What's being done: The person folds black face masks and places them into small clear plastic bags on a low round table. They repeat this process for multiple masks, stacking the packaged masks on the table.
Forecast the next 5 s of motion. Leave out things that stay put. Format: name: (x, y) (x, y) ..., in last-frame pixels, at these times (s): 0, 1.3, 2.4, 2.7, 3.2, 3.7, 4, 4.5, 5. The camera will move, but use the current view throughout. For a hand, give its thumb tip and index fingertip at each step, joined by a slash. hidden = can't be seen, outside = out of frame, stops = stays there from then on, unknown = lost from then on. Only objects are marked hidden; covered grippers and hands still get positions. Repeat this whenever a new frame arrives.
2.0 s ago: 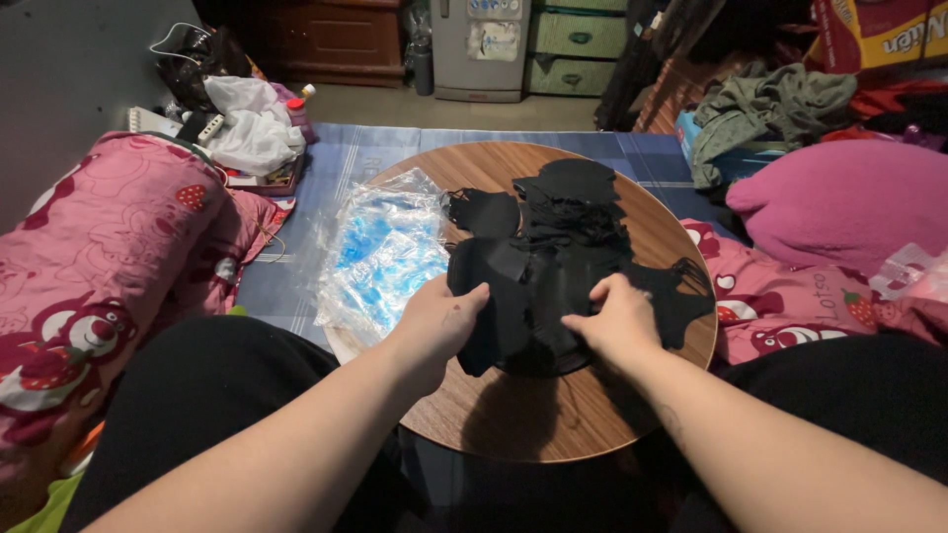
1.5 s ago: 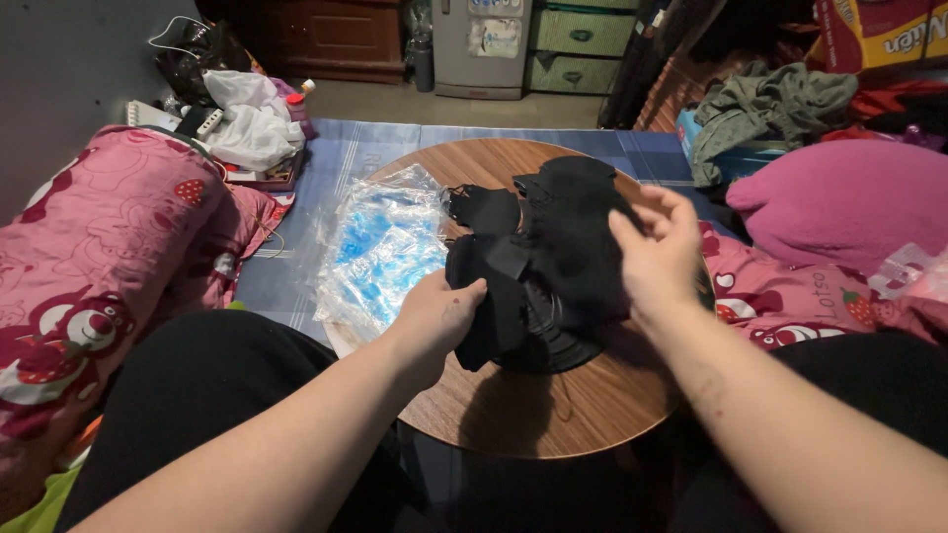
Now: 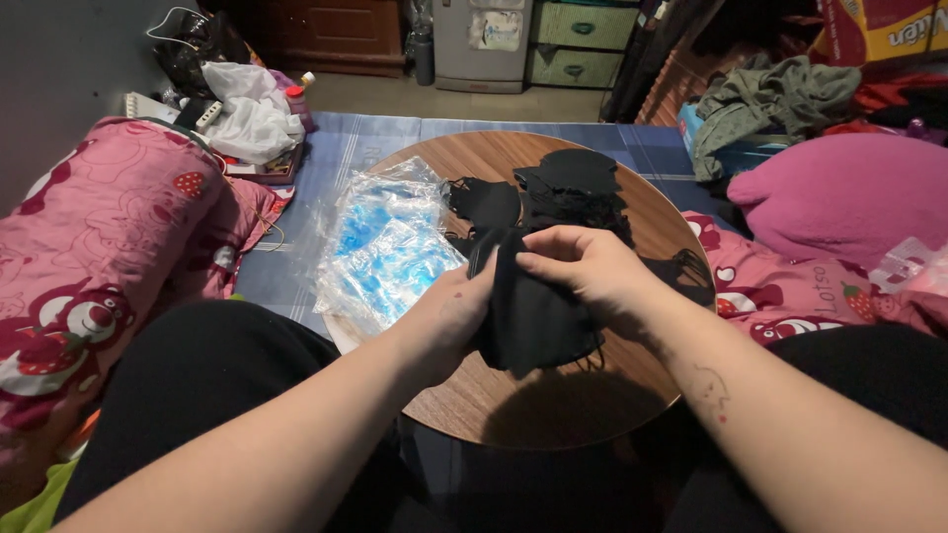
bundle of folded black face masks: (530, 303) (501, 296) (498, 298) (497, 297) (497, 296) (488, 283) (531, 305) stops
black face mask: hidden hidden (582, 268) (578, 265) (593, 200) (535, 294) (533, 308) hidden hidden
left hand: (512, 237)/(519, 276) (513, 261)/(503, 272) (499, 273)/(492, 279) (499, 274)/(492, 279) (489, 271)/(481, 278) (535, 240)/(527, 272) (496, 205)/(515, 272) (557, 263)/(532, 283) (552, 266)/(530, 285)
right hand: (517, 264)/(518, 244) (569, 275)/(590, 263) (580, 308)/(616, 288) (572, 296)/(596, 284) (620, 181)/(643, 160) (533, 247)/(539, 212) (511, 261)/(514, 219) (515, 263)/(528, 227) (511, 256)/(518, 233)

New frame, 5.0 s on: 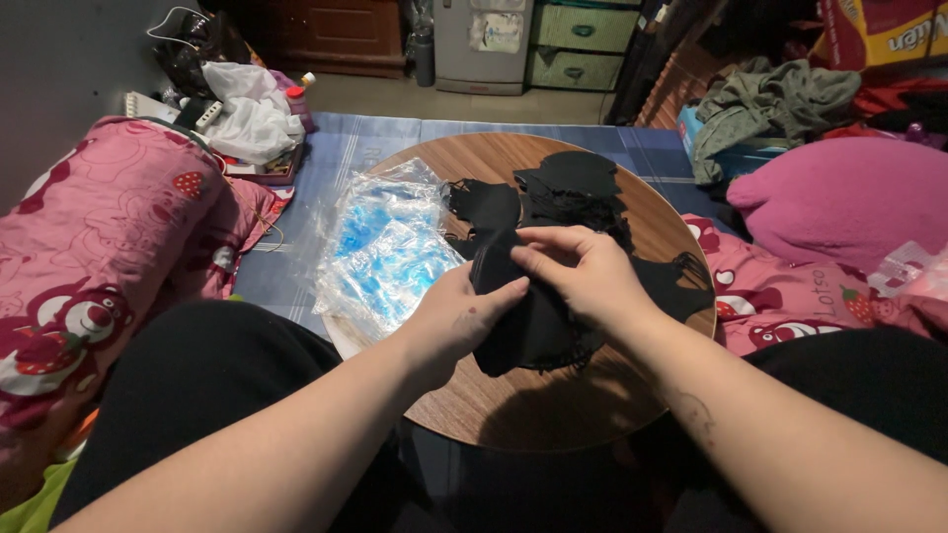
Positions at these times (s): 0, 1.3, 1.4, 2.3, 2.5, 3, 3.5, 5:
bundle of folded black face masks: (526, 311) (502, 297) (502, 297) (483, 298) (481, 284) (528, 311) (524, 324) (519, 327)
black face mask: hidden (581, 269) (581, 269) (546, 239) (529, 296) (531, 312) hidden hidden
left hand: (551, 267)/(529, 286) (503, 261)/(494, 274) (503, 259)/(493, 272) (515, 258)/(501, 276) (542, 259)/(523, 277) (525, 225)/(524, 284) (518, 257)/(507, 305) (411, 326)/(411, 339)
right hand: (511, 257)/(517, 234) (579, 277)/(604, 263) (564, 275)/(572, 264) (566, 192)/(571, 175) (526, 255)/(528, 225) (517, 265)/(525, 239) (506, 292)/(507, 297) (517, 302)/(526, 304)

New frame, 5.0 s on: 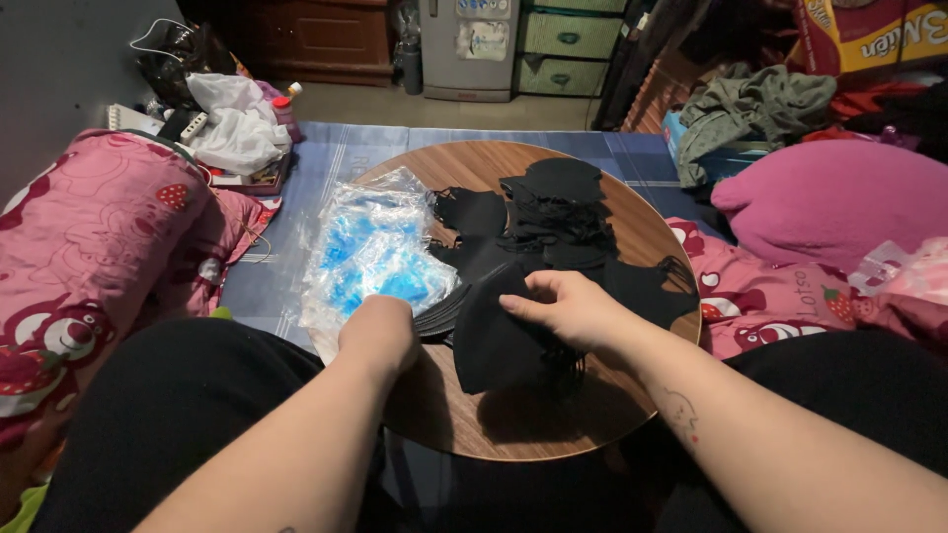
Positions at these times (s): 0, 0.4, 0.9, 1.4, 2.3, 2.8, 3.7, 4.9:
bundle of folded black face masks: (504, 333) (505, 343) (489, 343) (500, 328) (502, 300) (498, 334) (527, 345) (533, 292)
clear plastic bag: (385, 277) (372, 266) (439, 262) (448, 270) (438, 265) (400, 245) (466, 253) (475, 259)
left hand: (397, 335)/(397, 348) (391, 312)/(390, 324) (415, 297)/(422, 301) (398, 318)/(403, 322) (431, 203)/(440, 256) (365, 189)/(380, 184) (477, 270)/(488, 236) (495, 260)/(515, 236)
right hand: (501, 308)/(510, 310) (492, 322)/(499, 316) (490, 342)/(489, 317) (493, 317)/(501, 301) (508, 292)/(511, 276) (492, 331)/(490, 313) (520, 303)/(506, 253) (523, 251)/(511, 261)

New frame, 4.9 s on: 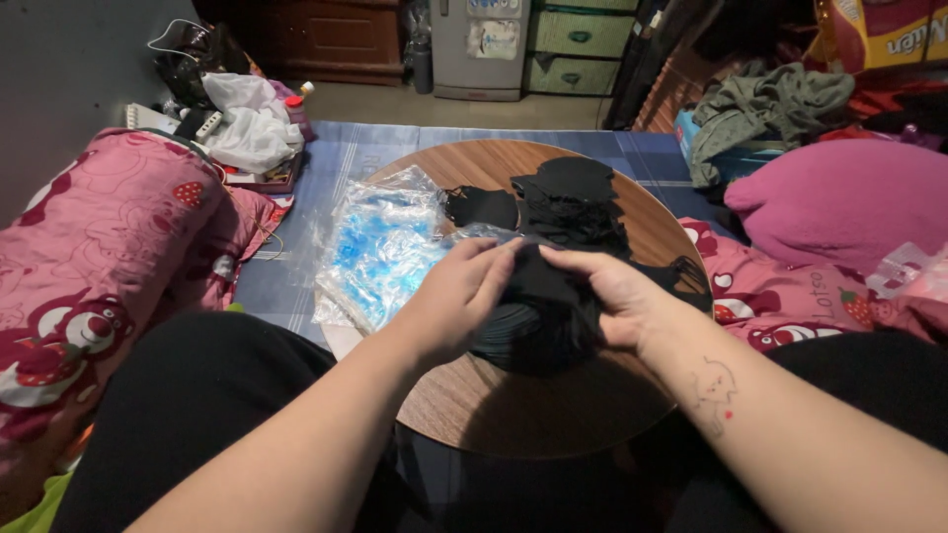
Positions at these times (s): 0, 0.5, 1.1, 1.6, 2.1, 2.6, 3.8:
bundle of folded black face masks: (545, 293) (538, 303) (513, 262) (519, 254) (516, 284) (513, 275) (474, 224)
clear plastic bag: (489, 259) (506, 265) (517, 251) (533, 250) (527, 279) (524, 275) (474, 214)
left hand: (508, 260)/(528, 237) (529, 276)/(541, 253) (573, 309)/(579, 263) (643, 373)/(621, 322) (494, 231)/(476, 248) (513, 241)/(497, 256) (434, 204)/(440, 214)
right hand: (535, 251)/(523, 262) (533, 260)/(528, 283) (538, 258)/(535, 269) (568, 265)/(557, 254) (510, 257)/(530, 255) (526, 245)/(530, 251) (541, 270)/(538, 241)

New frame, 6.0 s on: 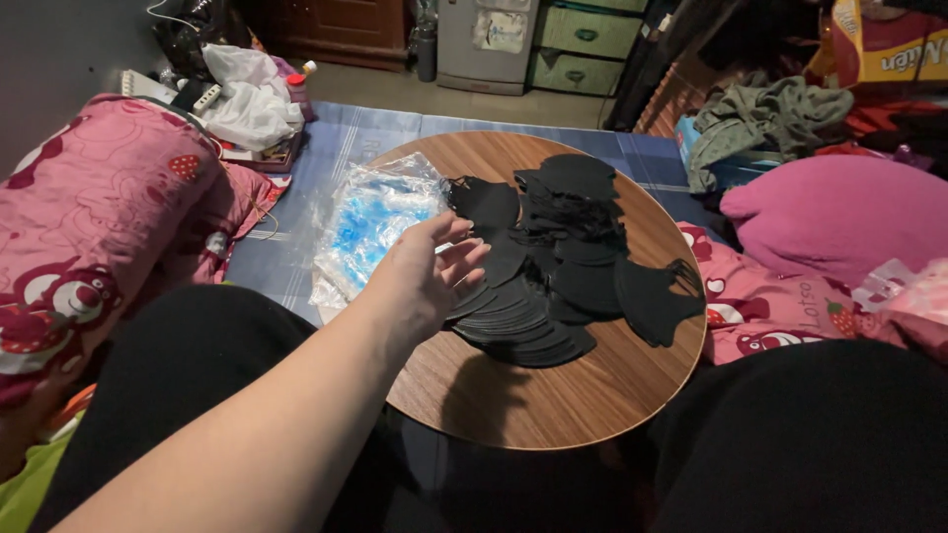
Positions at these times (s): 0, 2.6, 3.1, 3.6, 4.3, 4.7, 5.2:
small stack of black face masks: (653, 299) (653, 299) (653, 299) (653, 299) (658, 290) (658, 252) (585, 341)
left hand: (447, 215)/(467, 229) (483, 246)/(491, 266) (478, 251)/(483, 269) (455, 263)/(465, 265) (461, 269)/(469, 274) (458, 270)/(467, 275) (465, 278)/(470, 283)

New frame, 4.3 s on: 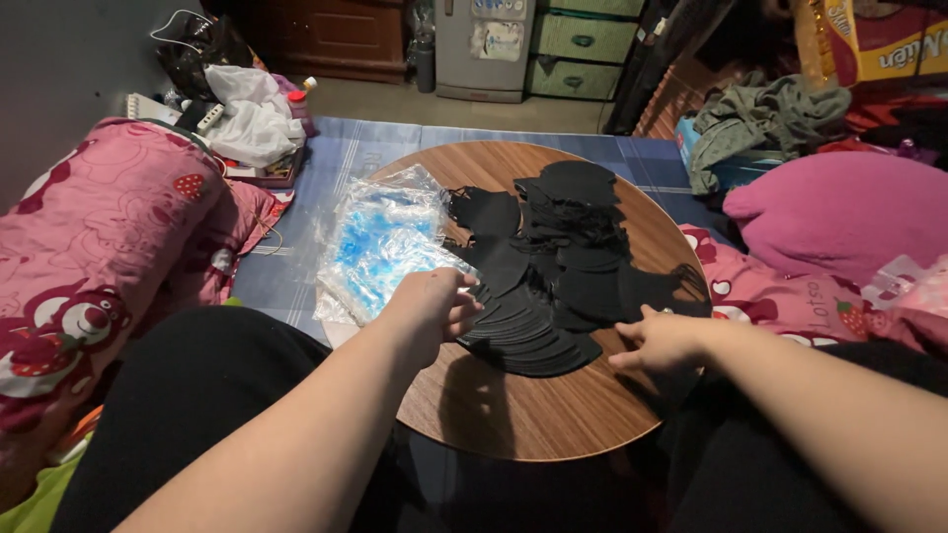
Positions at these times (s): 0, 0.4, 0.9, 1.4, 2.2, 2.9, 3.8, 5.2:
small stack of black face masks: (659, 296) (655, 259) (585, 350) (577, 354) (583, 365) stops
black face mask: hidden hidden hidden hidden (570, 344) (557, 344) (538, 336) (489, 295)
left hand: (461, 280)/(469, 285) (458, 282)/(468, 285) (466, 289)/(471, 294) (464, 290)/(473, 294) (469, 293)/(476, 297) (469, 295)/(473, 298) (564, 296)/(562, 315) (485, 252)/(484, 271)
right hand: (612, 363)/(620, 330) (652, 271)/(662, 273) (594, 314)/(586, 272) (592, 355)/(616, 321) (589, 356)/(614, 313) (575, 310)/(574, 290) (539, 267)/(543, 251) (581, 353)/(608, 321)

